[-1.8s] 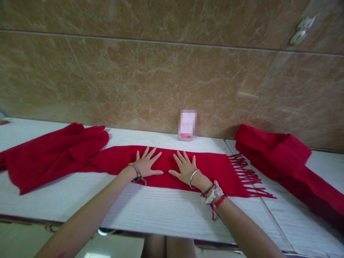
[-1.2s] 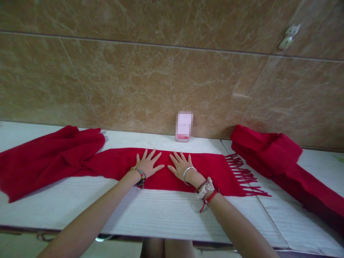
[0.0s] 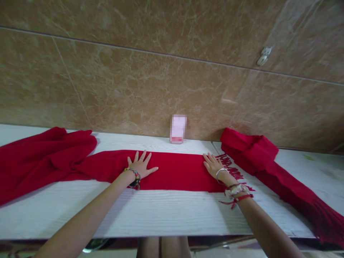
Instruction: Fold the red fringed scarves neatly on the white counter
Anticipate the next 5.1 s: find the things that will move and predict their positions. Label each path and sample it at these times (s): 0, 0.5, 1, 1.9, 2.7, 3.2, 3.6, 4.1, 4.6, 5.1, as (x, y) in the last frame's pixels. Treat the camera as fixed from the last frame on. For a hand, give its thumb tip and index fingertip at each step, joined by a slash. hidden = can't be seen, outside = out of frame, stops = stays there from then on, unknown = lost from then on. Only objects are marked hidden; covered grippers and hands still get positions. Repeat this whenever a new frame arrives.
red fringed scarf: (121, 163) (122, 163) (115, 162) (119, 157) (120, 156) (115, 157) (112, 161) (108, 167) stops
left hand: (158, 168)/(150, 154) (159, 174)/(158, 159) (135, 183)/(138, 176) (139, 177)/(140, 173) (139, 176)/(142, 170) (138, 170)/(140, 171) (135, 178)/(138, 178) (132, 183)/(138, 182) (133, 183)/(137, 184) (134, 184)/(143, 182)
right hand: (205, 163)/(203, 156) (185, 169)/(182, 158) (171, 182)/(164, 172) (165, 179)/(160, 172) (167, 173)/(164, 171) (168, 173)/(165, 174) (168, 176)/(162, 179) (167, 190)/(161, 192) (152, 158)/(148, 157) (142, 153)/(142, 152)

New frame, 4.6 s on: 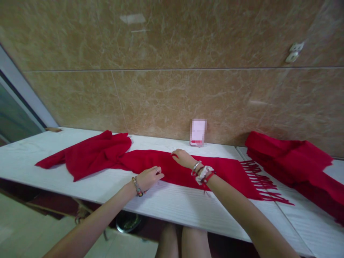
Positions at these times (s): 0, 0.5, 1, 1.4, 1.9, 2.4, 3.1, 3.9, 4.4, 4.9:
red fringed scarf: (141, 160) (140, 160) (140, 160) (141, 160) (140, 160) (140, 158) (142, 159) (144, 157) (152, 168) (161, 168)
left hand: (158, 176)/(162, 178) (160, 177)/(166, 177) (162, 183)/(167, 175) (163, 185)/(167, 176) (171, 167)/(168, 156) (169, 168)/(165, 156) (171, 177)/(170, 158) (178, 170)/(176, 155) (167, 154)/(168, 152) (175, 153)/(175, 153)
right hand: (174, 157)/(171, 156) (166, 152)/(166, 151) (165, 152)/(164, 147) (170, 158)/(167, 153) (172, 167)/(173, 158) (202, 162)/(205, 155) (199, 178)/(202, 166) (228, 166)/(230, 159) (172, 182)/(171, 178) (176, 177)/(177, 179)

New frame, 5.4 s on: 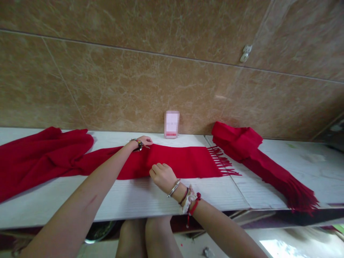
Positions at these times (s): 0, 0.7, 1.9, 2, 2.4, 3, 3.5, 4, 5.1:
red fringed scarf: (137, 163) (146, 157) (151, 161) (152, 160) (153, 160) (148, 159) (144, 160) (147, 163) (150, 165)
left hand: (153, 146)/(152, 146) (162, 137)/(160, 136) (199, 147)/(202, 147) (201, 146)/(202, 146) (203, 147)/(205, 146) (186, 174)/(189, 165) (174, 165)/(181, 166) (188, 169)/(191, 168) (187, 172)/(189, 172)
right hand: (150, 174)/(152, 176) (160, 169)/(159, 169) (220, 172)/(216, 174) (219, 172)/(216, 174) (220, 173)/(214, 172) (211, 172)/(203, 172) (211, 169)/(207, 169) (211, 169)/(207, 167) (220, 168)/(212, 169)

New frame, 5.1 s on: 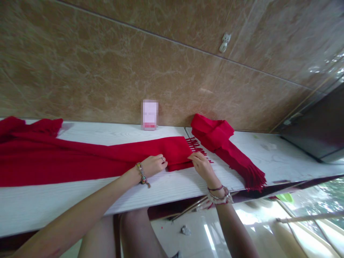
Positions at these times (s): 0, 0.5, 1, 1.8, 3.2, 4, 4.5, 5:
red fringed scarf: (121, 158) (121, 159) (122, 160) (122, 161) (121, 159) (106, 161) (103, 163) (103, 162)
left hand: (162, 163)/(165, 164) (162, 163)/(167, 163) (163, 166)/(168, 165) (164, 173)/(170, 171) (161, 167)/(163, 156) (62, 153)/(70, 152) (44, 176)/(58, 173) (36, 173)/(47, 171)
right hand: (193, 159)/(186, 160) (194, 161)/(189, 160) (196, 162)/(190, 163) (179, 146)/(176, 146) (166, 151)/(163, 143) (166, 150)/(162, 143) (140, 175)/(132, 169) (143, 167)/(137, 169)

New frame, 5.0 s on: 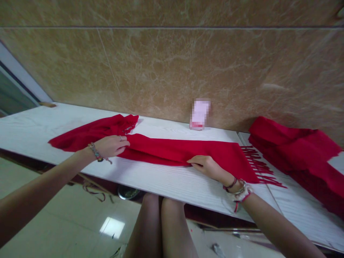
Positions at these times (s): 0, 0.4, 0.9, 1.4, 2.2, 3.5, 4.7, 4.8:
red fringed scarf: (160, 150) (160, 153) (167, 150) (167, 153) (162, 149) (162, 147) (154, 149) (153, 147)
left hand: (125, 148)/(129, 148) (140, 163)/(145, 158) (159, 156)/(162, 158) (156, 163)/(162, 164) (161, 165)/(169, 164) (161, 168)/(169, 166) (186, 153)/(182, 141) (185, 154)/(181, 142)
right hand: (191, 164)/(185, 165) (192, 165)/(185, 166) (192, 161)/(189, 160) (197, 168)/(188, 170) (173, 141)/(172, 141) (171, 137)/(171, 135) (203, 141)/(200, 140) (209, 140)/(206, 139)

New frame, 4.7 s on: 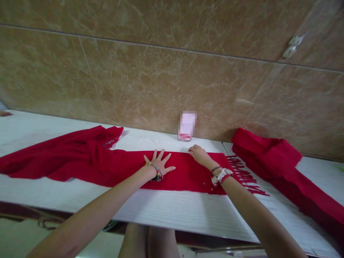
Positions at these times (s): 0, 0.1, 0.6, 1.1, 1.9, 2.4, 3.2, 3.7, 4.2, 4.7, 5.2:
red fringed scarf: (140, 163) (139, 162) (149, 167) (146, 169) (145, 167) (144, 158) (138, 160) (137, 157) (135, 159) (137, 160) (146, 167)
left hand: (175, 166)/(170, 154) (174, 168)/(170, 154) (130, 150)/(134, 150) (124, 156)/(129, 158) (124, 156)/(130, 150) (82, 157)/(99, 152) unknown
right hand: (191, 152)/(189, 151) (198, 151)/(194, 150) (168, 161)/(165, 150) (161, 168)/(159, 158) (158, 177)/(152, 168) (121, 181)/(122, 179) (127, 184)/(118, 184) (126, 182)/(123, 174) (128, 183)/(128, 169) (130, 178)/(136, 162) (166, 162)/(171, 152)

